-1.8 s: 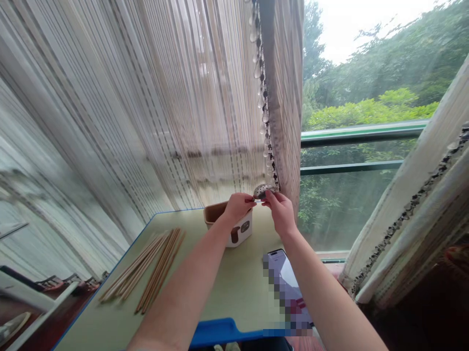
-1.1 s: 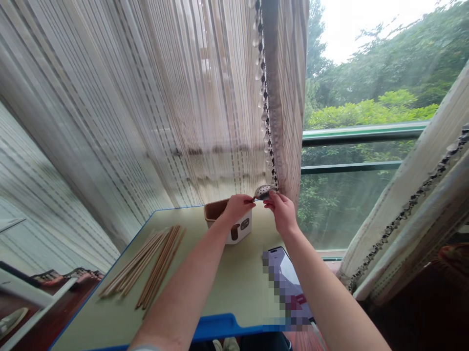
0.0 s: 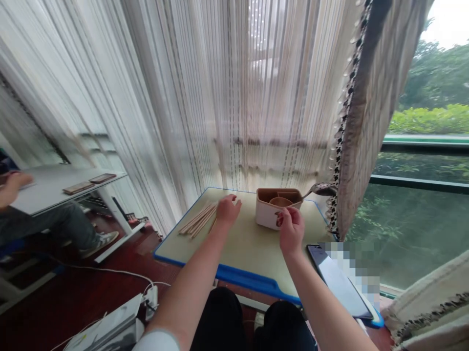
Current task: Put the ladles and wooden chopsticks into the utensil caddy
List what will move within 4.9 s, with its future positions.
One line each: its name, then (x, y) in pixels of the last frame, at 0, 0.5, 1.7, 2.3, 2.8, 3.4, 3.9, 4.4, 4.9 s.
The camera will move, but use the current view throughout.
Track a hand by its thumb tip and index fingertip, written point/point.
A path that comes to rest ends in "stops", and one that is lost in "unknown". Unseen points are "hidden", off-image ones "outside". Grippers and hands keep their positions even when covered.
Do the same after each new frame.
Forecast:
brown wooden chopstick: hidden (218, 228) (226, 234) (230, 237) (232, 236) (236, 236) (231, 227) (222, 233) (225, 229)
left hand: (239, 202)/(237, 199) (219, 224)/(221, 223) (219, 225)/(220, 224) (218, 224)/(219, 224) (218, 225)/(219, 225) (219, 225)/(220, 225) (216, 218)/(217, 216) (216, 213)/(217, 212) (227, 208)/(227, 207)
right hand: (286, 211)/(284, 210) (226, 230)/(223, 228) (233, 231)/(228, 228) (230, 233)/(230, 230) (230, 234)/(231, 231) (235, 233)/(234, 230) (234, 228)/(232, 225) (222, 233)/(222, 233) (225, 231)/(225, 228)

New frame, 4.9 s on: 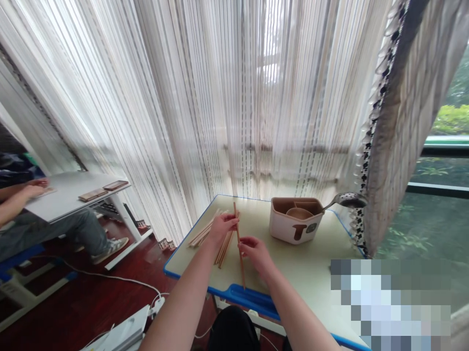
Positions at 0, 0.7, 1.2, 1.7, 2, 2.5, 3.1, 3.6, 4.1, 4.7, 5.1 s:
brown wooden chopstick: (239, 244) (260, 224) (276, 213) (302, 193) (295, 184) (292, 177) (303, 177) (300, 174) (302, 174) (297, 185) (298, 189)
left hand: (241, 221)/(240, 218) (264, 210)/(262, 207) (280, 205)/(279, 200) (308, 194)/(306, 187) (297, 181)/(295, 175) (294, 178)/(291, 172) (304, 175)/(302, 171) (302, 175)/(300, 171) (304, 176)/(302, 172) (301, 178)/(299, 175) (301, 178)/(298, 174)
right hand: (239, 246)/(239, 242) (260, 232)/(258, 229) (276, 229)/(273, 226) (299, 216)/(296, 214) (298, 203)/(294, 202) (292, 193)/(289, 193) (300, 192)/(298, 193) (300, 191)/(297, 191) (300, 189)/(297, 189) (296, 193)/(294, 194) (297, 192)/(294, 193)

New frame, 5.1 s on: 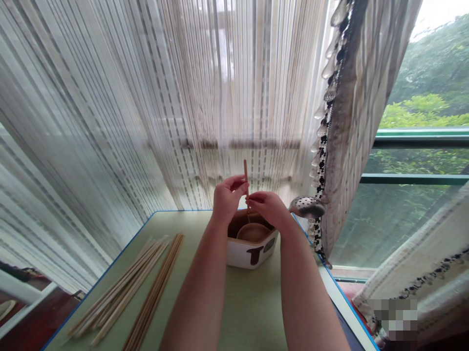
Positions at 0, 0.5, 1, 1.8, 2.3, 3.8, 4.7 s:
brown wooden chopstick: (248, 198) (244, 201) (242, 205) (246, 210) (247, 208) stops
brown wooden chopstick: hidden hidden hidden hidden hidden (150, 300) (180, 287)
left hand: (249, 184)/(247, 178) (244, 180)/(241, 177) (242, 183)/(242, 180) (246, 189)/(247, 186) (248, 192)/(248, 188) (148, 260)/(154, 250) (159, 260)/(162, 250)
right hand: (247, 202)/(245, 203) (246, 202)/(242, 202) (243, 203)/(239, 203) (246, 205)/(243, 205) (248, 206)/(244, 206) (163, 293)/(154, 286) (177, 279)/(186, 272)

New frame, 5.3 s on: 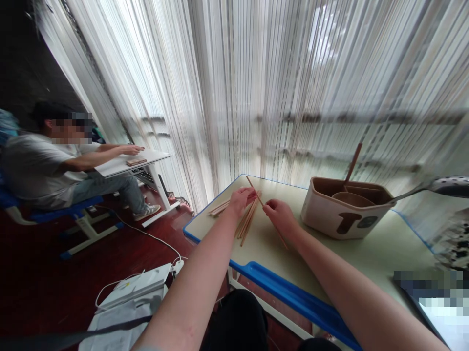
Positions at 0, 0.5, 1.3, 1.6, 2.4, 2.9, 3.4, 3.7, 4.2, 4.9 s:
brown wooden chopstick: (266, 210) (260, 213) (259, 212) (260, 212) (297, 163) (342, 143) (385, 150) (394, 144) (386, 140) (370, 150)
left hand: (254, 189)/(255, 190) (253, 186)/(253, 186) (253, 186)/(252, 185) (254, 186)/(253, 184) (293, 140)/(291, 138) (348, 121)/(341, 121) (381, 127)/(372, 126) (391, 130)/(382, 129) (387, 127)/(378, 124) (379, 136)/(371, 132)
right hand: (266, 206)/(265, 211) (259, 208)/(259, 212) (259, 211)/(259, 210) (260, 212)/(260, 208) (296, 175)/(295, 176) (338, 161)/(333, 162) (381, 169)/(370, 168) (384, 162)/(375, 162) (385, 162)/(375, 164) (361, 165)/(354, 167)

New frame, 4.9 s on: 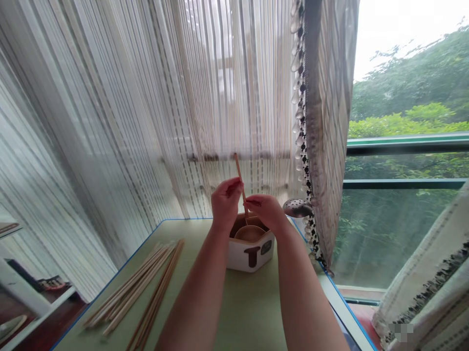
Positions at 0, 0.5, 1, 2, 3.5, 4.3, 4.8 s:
brown wooden chopstick: (243, 193) (243, 193) (242, 192) (244, 202) (244, 207) (244, 208) (243, 210)
left hand: (243, 184)/(240, 179) (243, 185)/(241, 180) (243, 184)/(242, 180) (242, 186)/(241, 183) (243, 187)/(241, 186) (243, 190)/(241, 189) (219, 185)/(216, 182)
right hand: (245, 204)/(243, 204) (245, 203)/(244, 203) (245, 205)/(244, 205) (248, 211)/(245, 211) (246, 211)/(245, 211) (245, 211)/(245, 212) (232, 200)/(231, 198)

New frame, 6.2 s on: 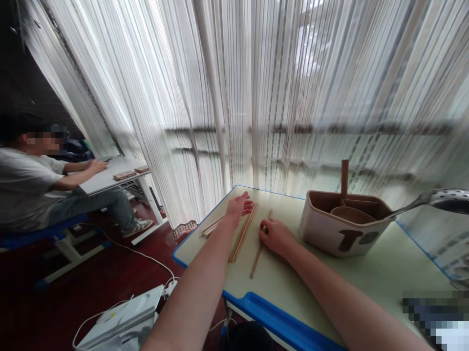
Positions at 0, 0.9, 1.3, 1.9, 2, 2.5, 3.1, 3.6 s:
brown wooden chopstick: (261, 245) (268, 232) (264, 225) (265, 214) (272, 205) (340, 184) (396, 157) (402, 151)
left hand: (248, 192)/(250, 198) (245, 197)/(245, 194) (244, 194)/(243, 192) (250, 182)/(248, 178) (256, 174)/(253, 170) (308, 150)/(302, 149) (368, 136)/(355, 136) (383, 144)/(369, 138)
right hand: (262, 230)/(262, 229) (261, 220)/(259, 215) (260, 221)/(259, 221) (265, 219)/(263, 219) (271, 213)/(269, 212) (329, 198)/(323, 198) (379, 186)/(371, 183) (379, 177)/(372, 176)

